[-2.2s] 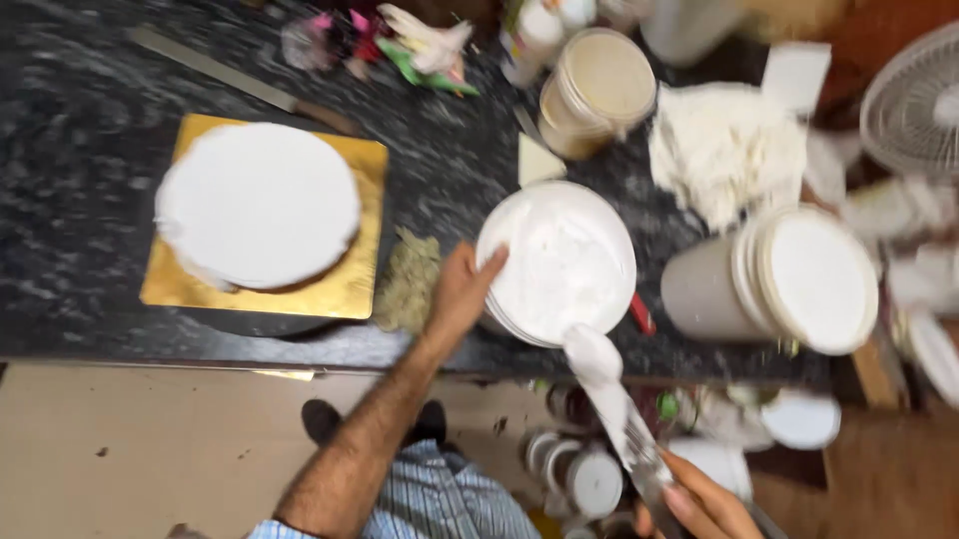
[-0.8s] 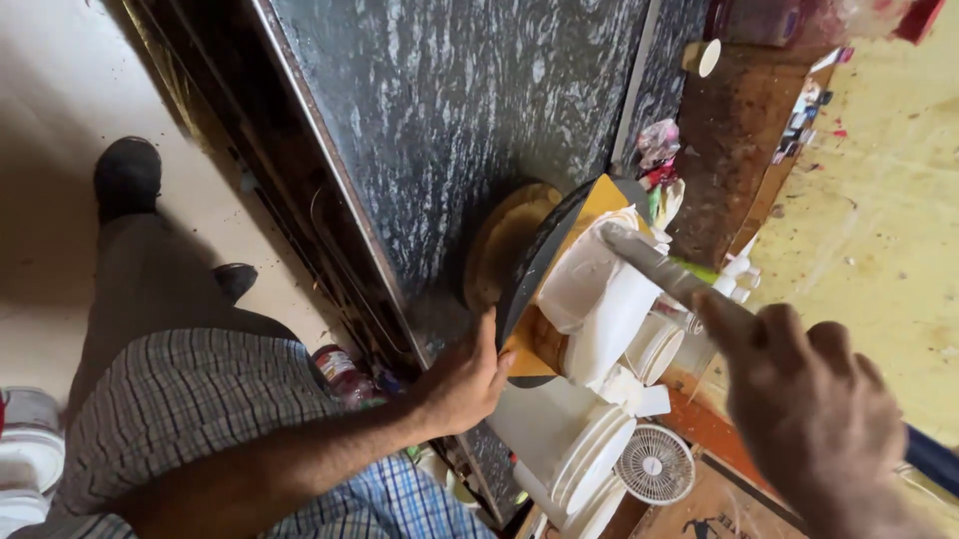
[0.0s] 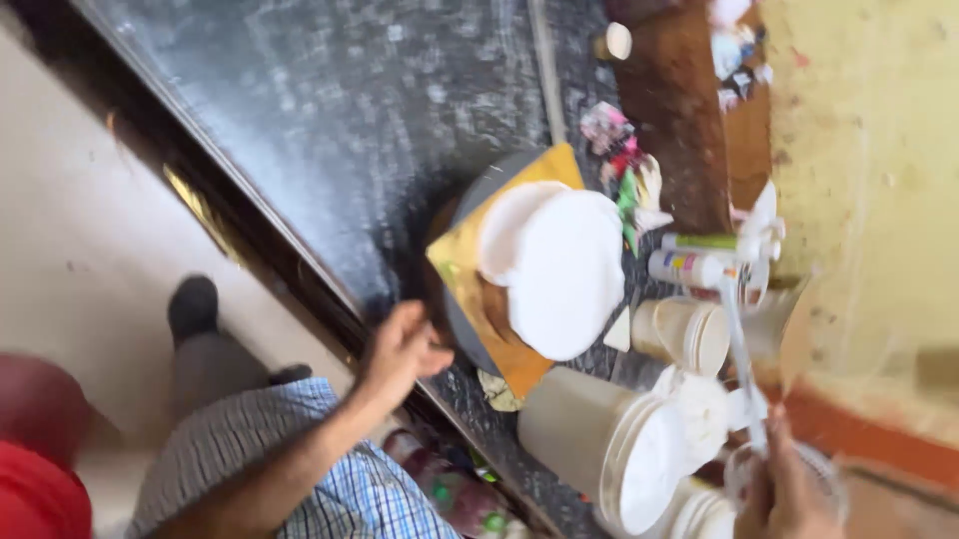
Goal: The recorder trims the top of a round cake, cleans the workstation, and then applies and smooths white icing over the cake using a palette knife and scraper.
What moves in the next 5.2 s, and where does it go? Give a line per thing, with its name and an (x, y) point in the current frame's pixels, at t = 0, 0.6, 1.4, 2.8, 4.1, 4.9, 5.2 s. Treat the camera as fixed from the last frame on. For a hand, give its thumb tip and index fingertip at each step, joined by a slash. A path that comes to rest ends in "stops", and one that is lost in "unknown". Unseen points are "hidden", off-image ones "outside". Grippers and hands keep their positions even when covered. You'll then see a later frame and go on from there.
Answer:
blue-handled palette knife: (751, 397) outside outside (674, 511) (581, 304) outside outside
open white bucket of icing: (602, 442) (626, 480) (627, 496) (612, 459) stops
round white-iced cake on gold board: (547, 273) (547, 273) (547, 273) (563, 285) (553, 276) (574, 294) (571, 311)
dark round cake turntable: (494, 269) (494, 269) (494, 269) (525, 290) (505, 273) (545, 303) (556, 325)
left hand: (427, 325)/(430, 318) (658, 475)/(627, 450) outside/(657, 505) (525, 410)/(511, 384) (480, 350)/(471, 316) (447, 390)/(437, 335) (602, 470)/(573, 452)
right hand: (759, 461)/(778, 415) outside outside outside/(705, 512) (626, 321)/(574, 281) outside outside

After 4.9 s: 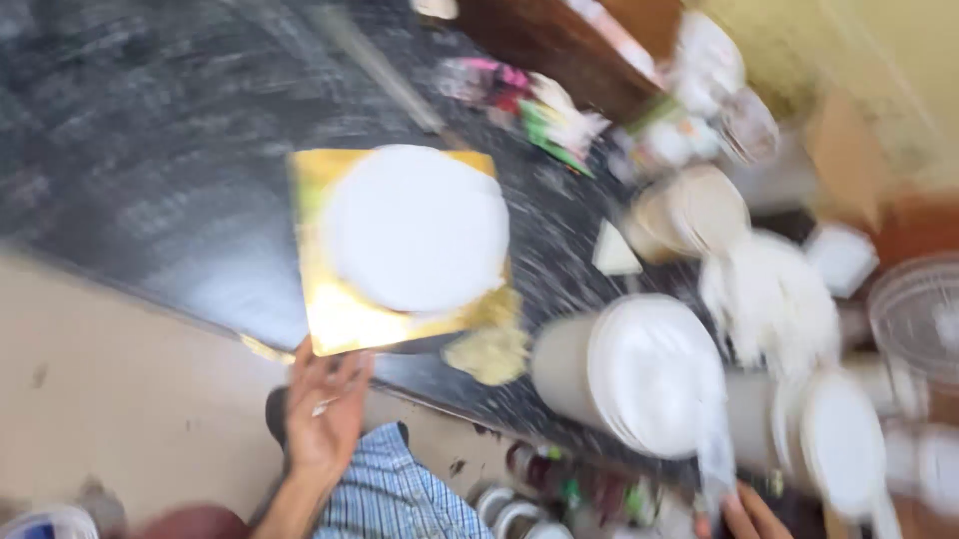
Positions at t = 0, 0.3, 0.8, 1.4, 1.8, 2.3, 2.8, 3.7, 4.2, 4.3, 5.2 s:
blue-handled palette knife: (718, 479) outside outside outside outside outside (739, 417) (336, 209) (341, 229) (338, 209) (374, 252)
open white bucket of icing: (629, 374) (629, 374) (659, 418) (650, 408) (651, 420) (654, 391) (644, 369) stops
round white-iced cake on gold board: (411, 237) (418, 253) (418, 253) (418, 253) (418, 253) (418, 253) (440, 238) (336, 244) (344, 249) (349, 247) (330, 247)
dark round cake turntable: (402, 259) (424, 273) (424, 273) (424, 273) (424, 273) (424, 273) (424, 259) (321, 255) (331, 263) (334, 260) (319, 269)
left hand: (343, 381)/(325, 338) (583, 390)/(559, 386) (717, 469)/(688, 416) (712, 436)/(667, 396) (717, 496)/(681, 433) (681, 379)/(636, 370) (421, 348)/(420, 325) (304, 277)/(300, 254) (299, 255)/(301, 233) (302, 251)/(304, 229) (258, 227)/(253, 217)
right hand: (719, 478)/(707, 458) outside outside/(662, 520) outside outside outside (766, 469)/(755, 437) (353, 210)/(325, 208) (363, 239)/(328, 230) (362, 209)/(329, 210) (401, 263)/(359, 254)

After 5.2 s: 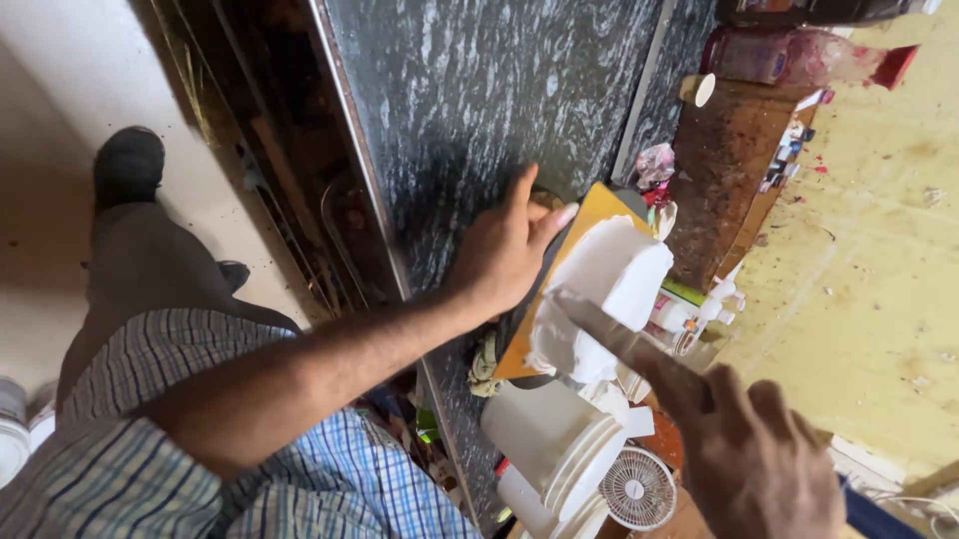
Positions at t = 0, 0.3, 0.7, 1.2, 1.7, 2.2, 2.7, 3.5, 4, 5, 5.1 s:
blue-handled palette knife: (667, 371) (677, 355) (687, 358) (707, 321) (705, 319) (660, 371) (650, 392) (550, 527) outside (602, 491) (577, 438)
round white-iced cake on gold board: (601, 296) (606, 296) (607, 293) (607, 297) (606, 296) (605, 298) (610, 300) (599, 302) (586, 292) (614, 352) (615, 351)
dark round cake turntable: (554, 281) (558, 275) (560, 278) (557, 274) (554, 275) (558, 276) (558, 280) (563, 291) (552, 282) (583, 335) (582, 334)
left hand: (563, 213)/(533, 164) (533, 306)/(514, 295) (560, 223)/(547, 194) (523, 331)/(509, 310) (518, 345)/(506, 327) (525, 259)/(506, 224) (526, 247)/(502, 218) (477, 277)/(461, 273) (470, 273)/(461, 273) (490, 336)/(490, 306) (495, 333)/(494, 302)
right hand: (693, 412)/(646, 352) (706, 383)/(663, 334) (707, 379)/(663, 331) (739, 353)/(690, 305) (730, 346)/(697, 310) (673, 422)/(645, 362) (682, 435)/(631, 376) outside/(552, 536) outside (565, 534)/(590, 508) (550, 468)/(560, 445)

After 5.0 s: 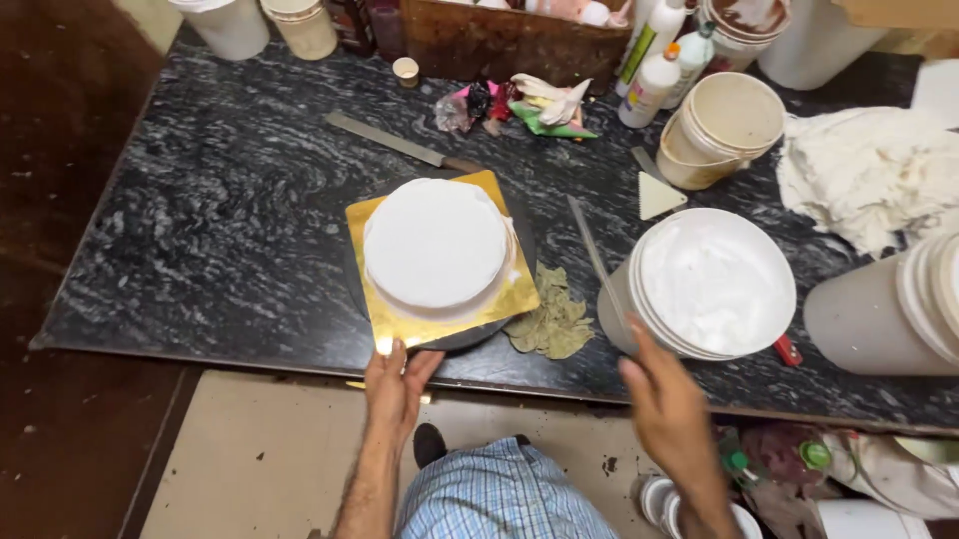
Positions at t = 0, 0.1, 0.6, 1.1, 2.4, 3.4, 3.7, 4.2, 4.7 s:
blue-handled palette knife: (614, 296) (586, 286) (567, 284) (570, 284) (517, 266) (530, 272) (476, 301) (484, 296) (505, 290)
left hand: (397, 341)/(402, 324) (396, 336)/(400, 320) (391, 334)/(392, 314) (350, 304)/(359, 291) (404, 366)/(397, 337) (385, 352)/(371, 323) (455, 397)/(455, 359) (356, 336)/(363, 314) (351, 266)/(366, 273)
right hand: (628, 364)/(636, 318) (585, 333)/(599, 304) (527, 302)/(534, 293) (579, 326)/(580, 285) (527, 303)/(524, 272) (540, 312)/(537, 279) (488, 341)/(482, 303) (497, 334)/(490, 297) (517, 327)/(507, 293)

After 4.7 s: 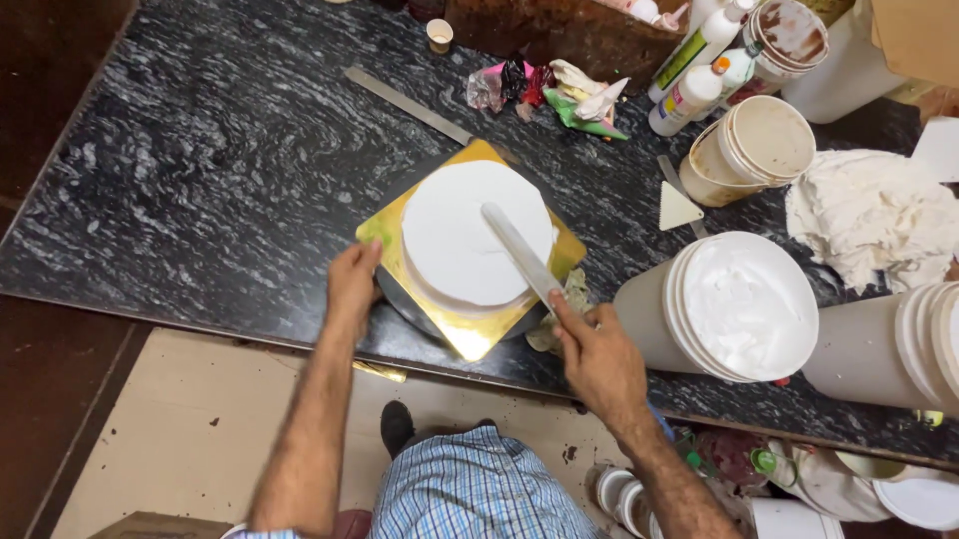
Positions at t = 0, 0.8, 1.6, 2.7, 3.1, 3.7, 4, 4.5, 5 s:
blue-handled palette knife: (548, 290) (516, 300) (534, 306) (558, 276) (547, 284) (525, 293) (557, 277) (524, 301) (523, 304)
left hand: (377, 242)/(387, 250) (407, 338)/(404, 304) (483, 374)/(480, 355) (394, 326)/(394, 297) (417, 333)/(410, 312) (359, 311)/(379, 296) (357, 246)/(372, 244) (479, 390)/(476, 353) (477, 397)/(473, 344)
right hand: (558, 330)/(550, 294) (528, 347)/(526, 309) (546, 351)/(540, 311) (565, 321)/(565, 283) (556, 329)/(551, 293) (538, 339)/(534, 299) (565, 319)/(563, 282) (540, 347)/(531, 305) (535, 349)/(531, 308)

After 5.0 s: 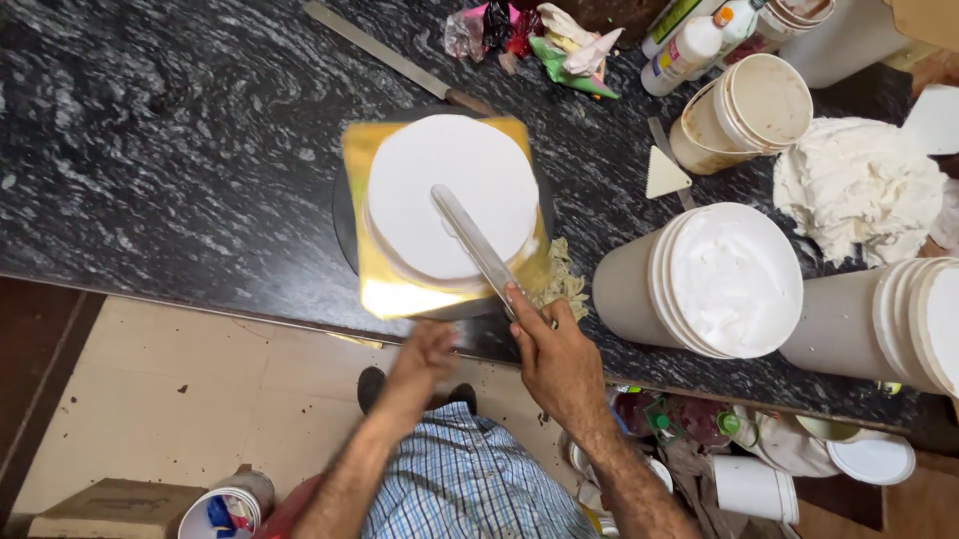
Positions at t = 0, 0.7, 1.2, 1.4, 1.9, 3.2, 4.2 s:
blue-handled palette knife: (502, 281) (561, 211) (494, 264) (471, 279) (523, 272) (746, 497) (883, 415)
open white bucket of icing: (701, 283) (701, 283) (701, 283) (701, 283) (701, 283) (746, 287) (810, 330)
left hand: (453, 375)/(449, 319) (351, 262)/(367, 254) (340, 243)/(352, 234) (339, 242)/(349, 233) (448, 329)/(446, 327) (670, 247)/(636, 260) (717, 272)/(686, 292)
right hand: (514, 330)/(511, 286) (570, 252)/(568, 214) (509, 306)/(499, 262) (496, 326)/(486, 282) (536, 322)/(532, 280) outside/(764, 510) (880, 430)/(850, 371)

